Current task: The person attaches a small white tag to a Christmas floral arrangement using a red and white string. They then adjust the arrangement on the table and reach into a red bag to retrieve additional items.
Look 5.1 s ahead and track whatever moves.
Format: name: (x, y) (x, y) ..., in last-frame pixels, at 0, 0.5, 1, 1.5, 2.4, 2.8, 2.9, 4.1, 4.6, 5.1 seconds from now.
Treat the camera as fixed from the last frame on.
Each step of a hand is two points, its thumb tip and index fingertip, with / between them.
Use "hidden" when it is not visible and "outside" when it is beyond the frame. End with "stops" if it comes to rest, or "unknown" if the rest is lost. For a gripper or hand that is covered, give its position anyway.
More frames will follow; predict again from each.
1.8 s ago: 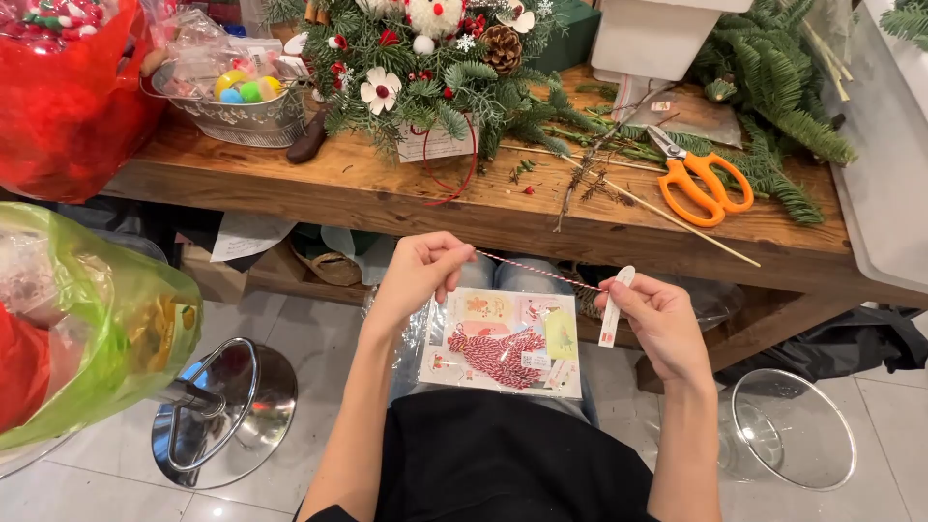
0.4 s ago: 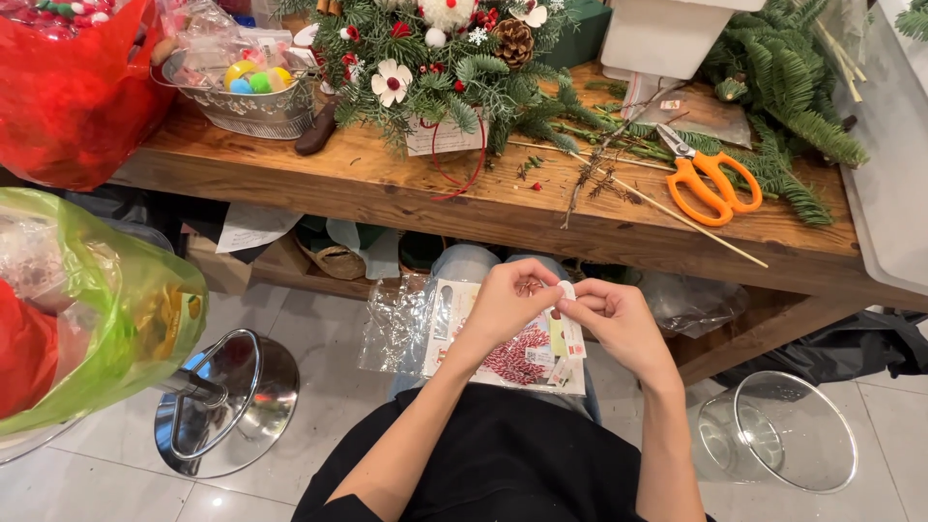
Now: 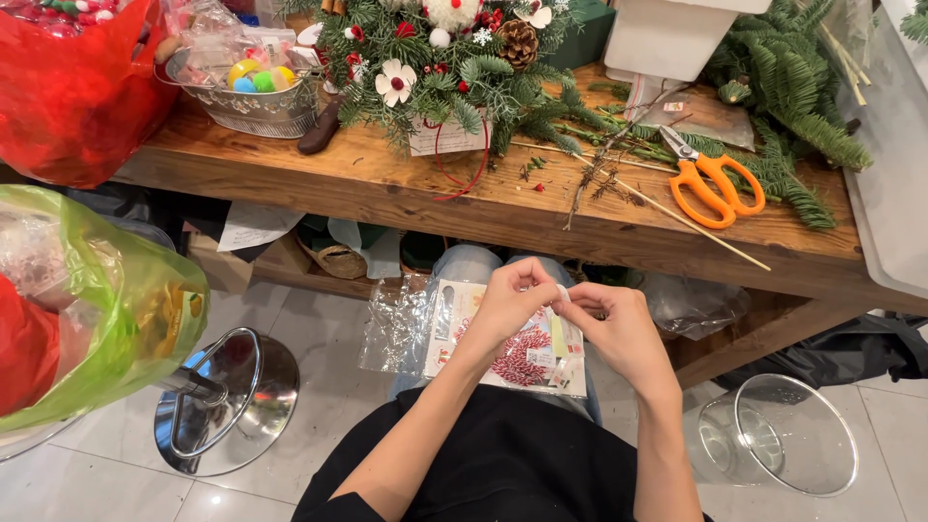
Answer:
small white paper tag: (567, 312) (578, 329) (593, 317) (578, 323) (614, 319) (605, 314) (599, 312) (592, 296) (585, 295) (572, 303)
red and white string: (552, 289) (556, 295) (568, 282) (565, 300) (573, 298) (570, 262) (575, 263) (585, 263) (578, 262) (571, 264)
left hand: (558, 293)/(558, 290) (562, 297)/(571, 292) (569, 281)/(581, 278) (568, 305)/(574, 295) (573, 298)/(573, 301) (558, 272)/(574, 261) (557, 272)/(575, 265) (582, 268)/(577, 290) (582, 267)/(575, 290) (580, 271)/(557, 282)
right hand: (554, 306)/(549, 306) (561, 304)/(555, 310) (572, 294)/(571, 296) (567, 305)/(566, 307) (603, 296)/(591, 292) (610, 288)/(600, 280) (607, 289)/(598, 278) (598, 279)/(592, 252) (589, 283)/(588, 245) (578, 289)/(574, 257)

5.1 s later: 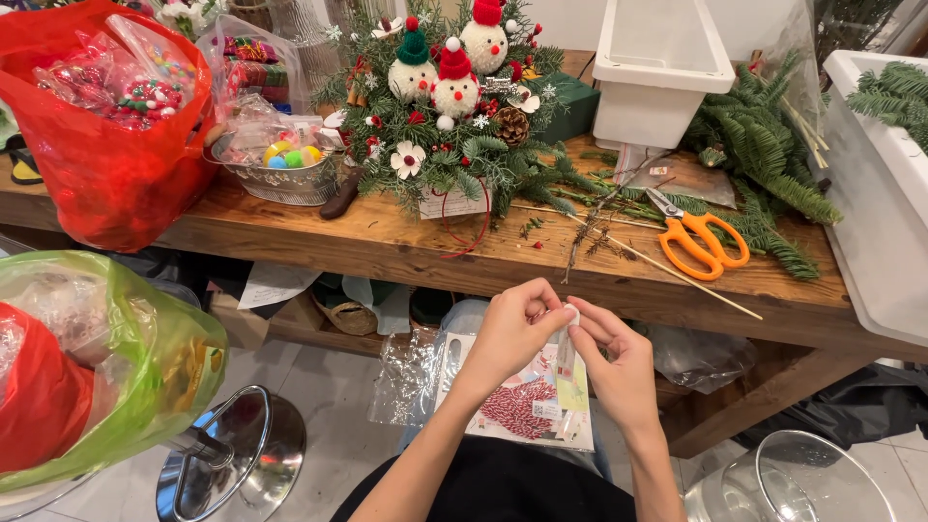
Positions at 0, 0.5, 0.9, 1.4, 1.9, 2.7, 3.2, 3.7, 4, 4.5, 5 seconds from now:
small white paper tag: (567, 341) (569, 339) (563, 332) (581, 369) (526, 356) (523, 350) (522, 346) (514, 342) (506, 355) (516, 351) (512, 349)
red and white string: (564, 306) (569, 303) (613, 318) (587, 321) (525, 309) (525, 268) (513, 295) (517, 317) (519, 319) (547, 337) (526, 318)
left hand: (573, 312)/(552, 322) (570, 306)/(565, 321) (560, 319)/(558, 329) (579, 329)/(584, 320) (525, 287)/(521, 284) (531, 297)/(533, 289) (511, 304)/(517, 297) (521, 316)/(527, 315) (525, 324)/(527, 315) (529, 324)/(535, 326) (527, 331)/(530, 331)
right hand: (571, 328)/(567, 300) (584, 318)/(572, 296) (668, 315)/(678, 300) (612, 318)/(626, 285) (526, 318)/(518, 309) (521, 235)/(512, 223) (544, 301)/(530, 289) (533, 326)/(529, 318) (539, 328)/(536, 316) (559, 314)/(538, 325) (528, 292)/(519, 299)

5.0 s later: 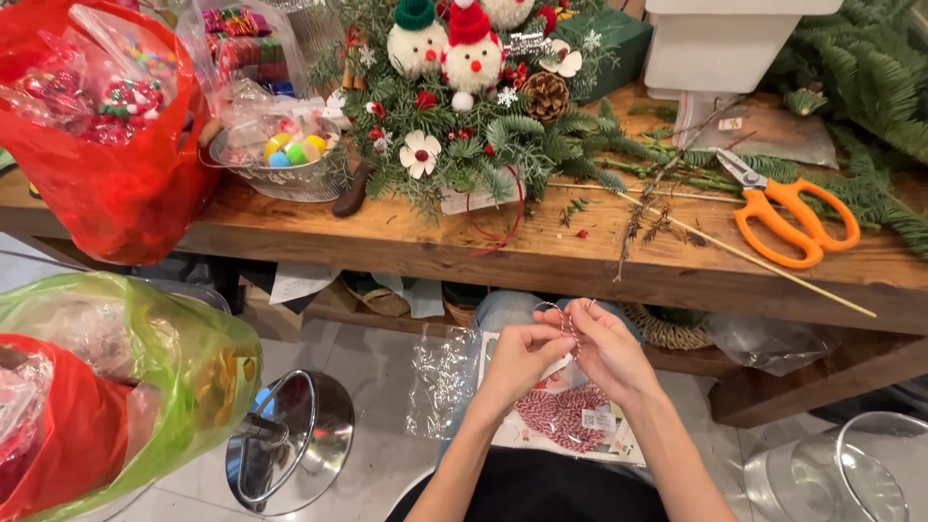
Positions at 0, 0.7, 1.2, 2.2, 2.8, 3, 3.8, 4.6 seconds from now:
small white paper tag: (555, 365) (544, 232) (551, 226) (567, 264) (532, 298) (527, 295) (520, 302) (537, 305)
red and white string: (570, 328) (551, 192) (553, 200) (560, 229) (523, 257) (499, 248) (512, 254) (527, 259)
Christmas floral arrangement with snowmen: (464, 104) (472, 93) (488, 90) (497, 104) (492, 94) stops
left hand: (572, 341)/(575, 340) (409, 205)/(403, 203) (409, 180)/(399, 171) (466, 222)/(506, 181) (448, 201)/(490, 174) (445, 207)/(486, 184) (502, 241)/(503, 229) (510, 256)/(509, 248)
right hand: (571, 300)/(561, 308) (565, 167)/(559, 149) (539, 158)/(536, 147) (547, 196)/(540, 176) (510, 231)/(504, 222) (506, 221)/(501, 202) (506, 229)/(506, 214) (523, 240)/(522, 227)

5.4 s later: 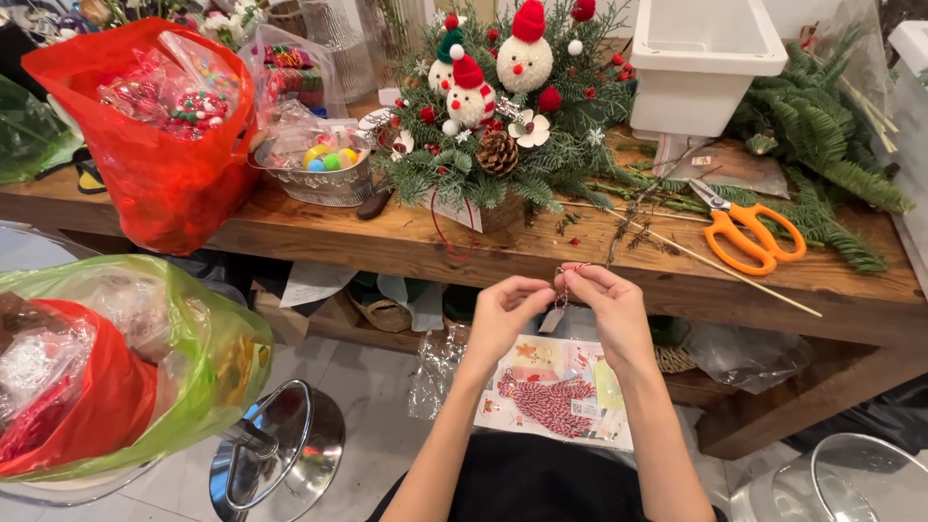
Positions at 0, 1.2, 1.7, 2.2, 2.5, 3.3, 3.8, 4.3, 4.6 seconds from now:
small white paper tag: (552, 318) (516, 304) (507, 281) (506, 290) (496, 290) (498, 273) (501, 252) (510, 263) (507, 259)
red and white string: (561, 290) (513, 262) (501, 238) (505, 254) (504, 259) (494, 245) (501, 230) stops
left hand: (554, 293)/(550, 281) (508, 259)/(505, 248) (483, 214)/(490, 216) (503, 233)/(500, 229) (503, 238)/(500, 233) (477, 212)/(478, 214) (480, 208)/(481, 229) (488, 207)/(494, 215) (491, 209)/(494, 219)
right hand: (566, 277)/(564, 263) (509, 244)/(507, 230) (500, 221)/(499, 208) (504, 238)/(499, 224) (505, 247)/(504, 229) (501, 208)/(502, 204) (503, 210)/(500, 201) (507, 209)/(499, 212) (508, 207)/(499, 203)

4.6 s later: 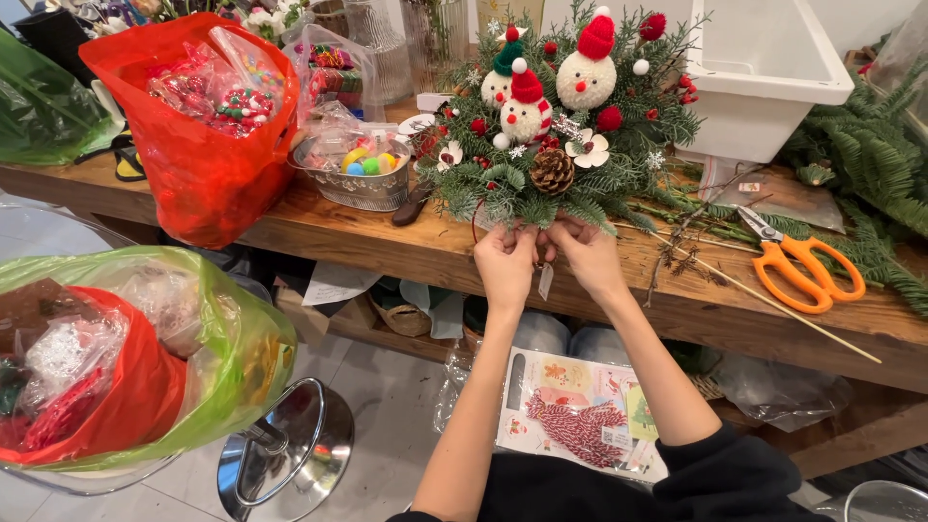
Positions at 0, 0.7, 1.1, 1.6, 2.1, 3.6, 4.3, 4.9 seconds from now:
small white paper tag: (545, 281) (562, 272) hidden hidden hidden hidden hidden hidden
red and white string: (544, 255) (555, 240) (576, 239) (579, 238) (583, 244) (555, 239) (558, 232) (556, 240)
left hand: (532, 229)/(534, 239) (519, 237)/(521, 233) (563, 235)/(576, 221) (574, 233)/(575, 234) (575, 235)/(575, 235) (543, 247)/(550, 238) (551, 235)/(554, 233) (552, 243)/(555, 235)
right hand: (549, 227)/(540, 223) (583, 230)/(575, 224) (590, 234)/(586, 230) (582, 237)/(588, 214) (592, 253)/(592, 246) (564, 236)/(564, 231) (572, 233)/(564, 229) (559, 245)/(565, 262)

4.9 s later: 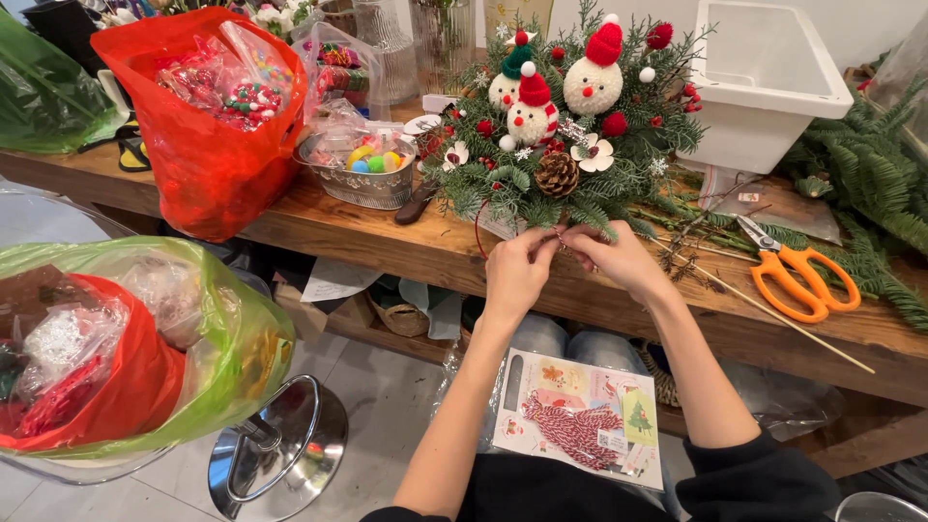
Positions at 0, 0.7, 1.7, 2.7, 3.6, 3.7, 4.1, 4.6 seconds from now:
red and white string: (561, 238) (542, 228) (544, 234) (530, 231) (536, 234) stops
left hand: (558, 241)/(560, 233) (530, 242)/(533, 240) (539, 237)/(541, 235) (508, 229)/(506, 217) (538, 252)/(527, 246) (540, 246)/(528, 239) (529, 232)/(528, 234) (543, 235)/(536, 239)
right hand: (565, 243)/(570, 260) (557, 227)/(558, 229) (540, 248)/(537, 243) (543, 247)/(542, 239) (549, 247)/(546, 240) (551, 250)/(548, 242) (555, 233)/(550, 232) (546, 233)/(546, 233)

